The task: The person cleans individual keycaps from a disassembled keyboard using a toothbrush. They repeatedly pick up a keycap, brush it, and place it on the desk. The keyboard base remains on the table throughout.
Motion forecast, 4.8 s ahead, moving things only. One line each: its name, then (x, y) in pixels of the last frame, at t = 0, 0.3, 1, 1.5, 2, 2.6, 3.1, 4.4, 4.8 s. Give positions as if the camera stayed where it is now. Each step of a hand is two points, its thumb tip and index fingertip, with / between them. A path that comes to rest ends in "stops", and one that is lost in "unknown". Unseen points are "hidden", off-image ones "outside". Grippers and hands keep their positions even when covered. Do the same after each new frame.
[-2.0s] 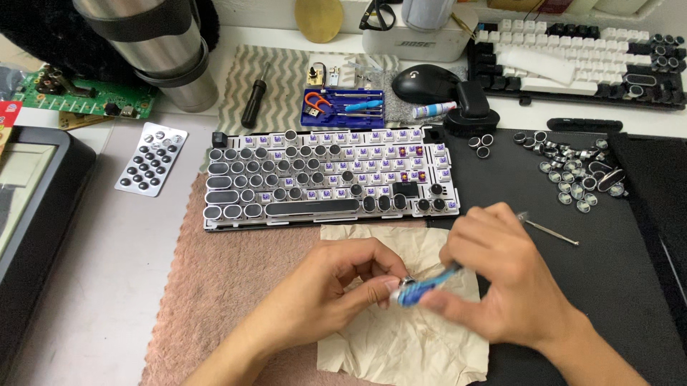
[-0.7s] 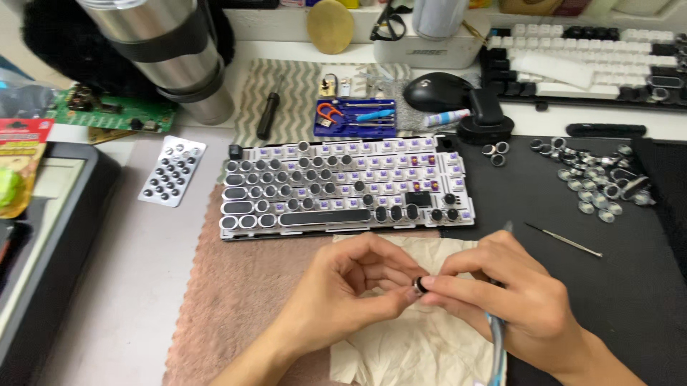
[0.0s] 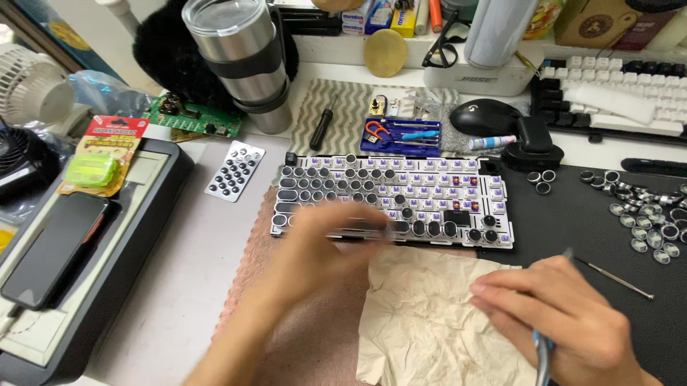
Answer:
blue and grey toothbrush: (543, 345) (555, 332) (571, 314) (594, 253) (576, 185) (606, 224) (548, 274) (495, 284) (492, 278)
round black keycap with chrome rim: (389, 232) (305, 156) (316, 159) stops
round black keycap with chrome rim: (543, 188) (543, 188) (543, 188) (543, 188) (546, 189) (518, 231) (462, 285) (440, 280) (440, 287)
left hand: (386, 243)/(388, 224) (313, 166)/(310, 149) (310, 172)/(322, 154) (311, 169)/(320, 153) (312, 172)/(318, 157) (361, 184)/(367, 174) (451, 293)/(458, 287) (432, 281)/(436, 283) (433, 285)/(437, 289)
right hand: (477, 306)/(479, 293) (490, 288)/(496, 280) (509, 270)/(515, 261) (550, 221)/(553, 215) (549, 192)/(557, 182) (527, 239)/(513, 224) (474, 288)/(473, 280) (487, 283)/(465, 276) (486, 285)/(463, 278)

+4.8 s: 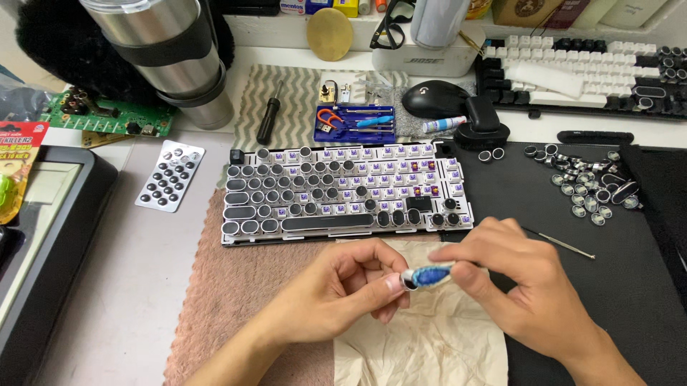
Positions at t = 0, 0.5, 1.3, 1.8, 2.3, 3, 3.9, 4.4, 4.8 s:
blue and grey toothbrush: (459, 266) (451, 280) (463, 302) (312, 183) (307, 179) (509, 139) (465, 303) (481, 284) (472, 251)
round black keycap with chrome rim: (409, 282) (402, 288) (401, 261) (287, 167) (291, 168) stops
round black keycap with chrome rim: (484, 155) (484, 155) (484, 155) (484, 155) (484, 155) (484, 154) (407, 271) (409, 274) (413, 290)
left hand: (402, 282)/(406, 284) (407, 292)/(410, 291) (385, 267)/(389, 271) (195, 155)/(208, 158) (176, 148)/(191, 151) (280, 179)/(274, 176) (397, 269)/(408, 270) (401, 275)/(404, 275) (406, 289)/(410, 287)
right hand: (455, 275)/(430, 269) (450, 276)/(425, 268) (405, 279)/(397, 254) (279, 183)/(275, 175) (300, 177)/(279, 181) (490, 154)/(489, 139) (410, 282)/(400, 259) (463, 342)/(431, 233) (447, 255)/(469, 259)

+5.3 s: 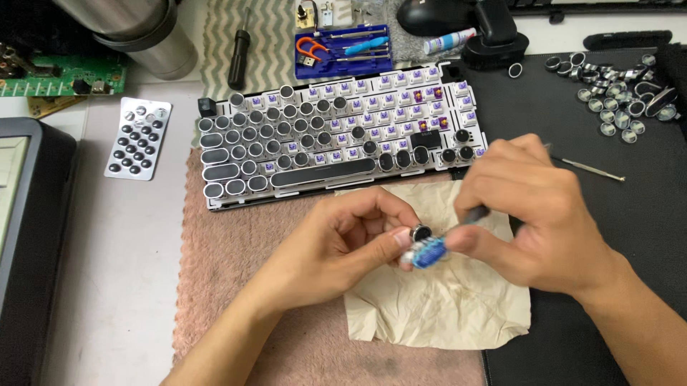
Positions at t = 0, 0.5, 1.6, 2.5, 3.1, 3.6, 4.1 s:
blue and grey toothbrush: (470, 219) (484, 182) (446, 208) (236, 65) (490, 26) (525, 63) (476, 238)
round black keycap with chrome rim: (421, 234) (399, 204) (356, 173) (242, 100) (248, 99) stops
round black keycap with chrome rim: (515, 70) (515, 70) (515, 70) (515, 70) (511, 74) (508, 77) (412, 197)
left hand: (412, 239)/(419, 234) (395, 221)/(413, 218) (350, 177)/(354, 172) (63, 91)/(77, 86) (154, 95)/(155, 92) (329, 172)/(332, 163) (390, 215)/(399, 203)
right hand: (459, 229)/(472, 223) (464, 196)/(480, 200) (367, 191)/(347, 170) (250, 112)/(238, 101) (469, 55)/(467, 40) (511, 80)/(527, 87) (408, 222)/(404, 194)

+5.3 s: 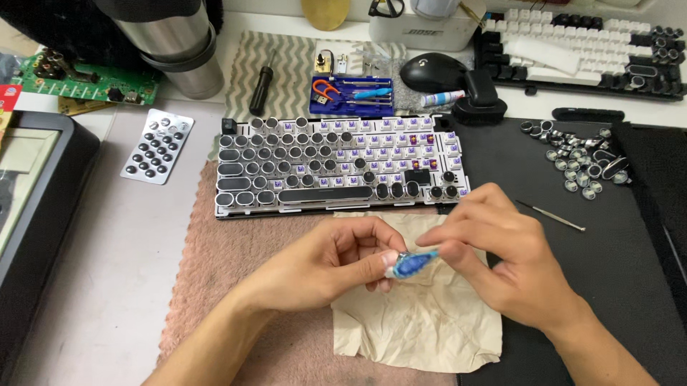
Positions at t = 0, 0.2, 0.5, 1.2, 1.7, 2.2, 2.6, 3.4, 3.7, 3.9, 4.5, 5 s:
blue and grey toothbrush: (445, 250) (458, 227) (463, 224) (464, 247) (454, 242) (470, 230) (432, 236) (288, 117) (287, 118) (286, 128) (273, 118) (260, 124)
round black keycap with chrome rim: (399, 259) (399, 250) (397, 243) (405, 250) (408, 266) (395, 229) (373, 212) (274, 129) hidden hidden hidden hidden
left hand: (396, 261)/(404, 261) (391, 252)/(400, 253) (388, 245)/(397, 247) (395, 249)/(405, 255) (405, 261)/(408, 260) (386, 230)/(392, 234) (374, 214)/(387, 223) (367, 195)/(366, 216) (372, 199)/(371, 217) (366, 198)/(364, 221) (368, 199)/(366, 219) (369, 198)/(369, 215)
right hand: (444, 246)/(423, 242) (450, 232)/(429, 229) (456, 230)/(435, 226) (454, 245)/(437, 244) (453, 239)/(434, 247) (449, 240)/(439, 218) (384, 231)/(375, 222) (275, 140)/(276, 127) (284, 133)/(290, 123) (294, 137)/(286, 130) (282, 134)/(273, 128) (288, 131)/(263, 111)

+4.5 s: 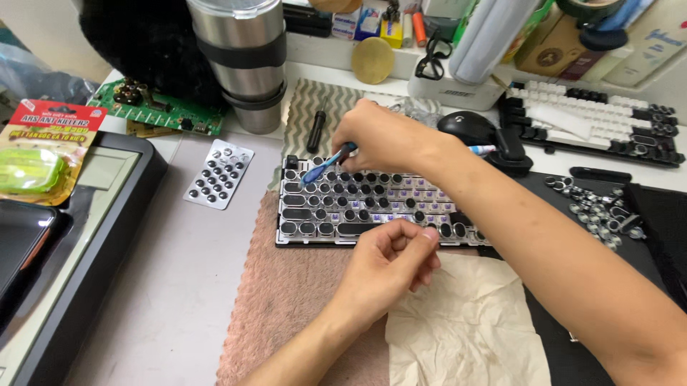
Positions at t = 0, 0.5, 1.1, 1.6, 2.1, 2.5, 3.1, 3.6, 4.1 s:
blue and grey toothbrush: (341, 153) (330, 158) (339, 160) (375, 159) (595, 184) (592, 197) (582, 312) (575, 309) (564, 280)
round black keycap with chrome rim: (551, 180) (551, 180) (551, 180) (551, 180) (567, 179) (543, 185) (468, 291) (452, 302) (459, 297)
left hand: (437, 231)/(433, 250) (435, 231)/(432, 247) (436, 234)/(432, 248) (428, 234)/(425, 252) (450, 269)/(447, 283) (454, 266)/(455, 274) (474, 288)/(482, 283) (472, 298)/(472, 298) (481, 292)/(480, 293)
right hand: (348, 168)/(340, 162) (354, 165)/(336, 146) (350, 167)/(335, 150) (386, 168)/(373, 146) (570, 189)/(580, 168) (554, 197)/(576, 173) (504, 302)/(546, 277) (512, 348)/(540, 271) (573, 307)/(530, 269)

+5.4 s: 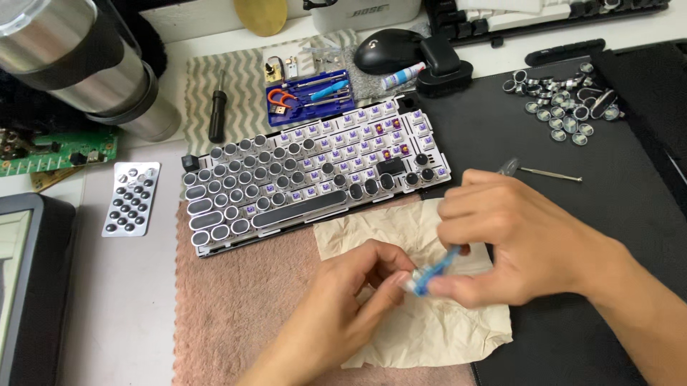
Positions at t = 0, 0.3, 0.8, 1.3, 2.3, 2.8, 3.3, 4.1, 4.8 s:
blue and grey toothbrush: (454, 252) (461, 221) (469, 256) (411, 224) (283, 120) (318, 112) (526, 65) (475, 250) (447, 218)
round black keycap with chrome rim: (412, 279) (406, 269) (395, 256) (336, 226) (256, 146) (269, 141) (280, 137) stops
round black keycap with chrome rim: (509, 85) (509, 85) (509, 85) (509, 85) (509, 85) (509, 85) (508, 86) (393, 245) (389, 257)
left hand: (407, 277)/(409, 275) (398, 270)/(400, 266) (387, 260)/(394, 256) (346, 228)/(358, 221) (337, 216)/(348, 217) (327, 217)/(342, 218) (350, 230)/(362, 230) (373, 253)/(396, 246) (385, 259)/(390, 256)
right hand: (425, 290)/(470, 260) (427, 253)/(465, 238) (419, 280)/(410, 227) (345, 238)/(328, 220) (273, 151)/(263, 124) (317, 125)/(288, 102) (514, 96)/(514, 69) (399, 261)/(415, 237) (422, 236)/(437, 230)

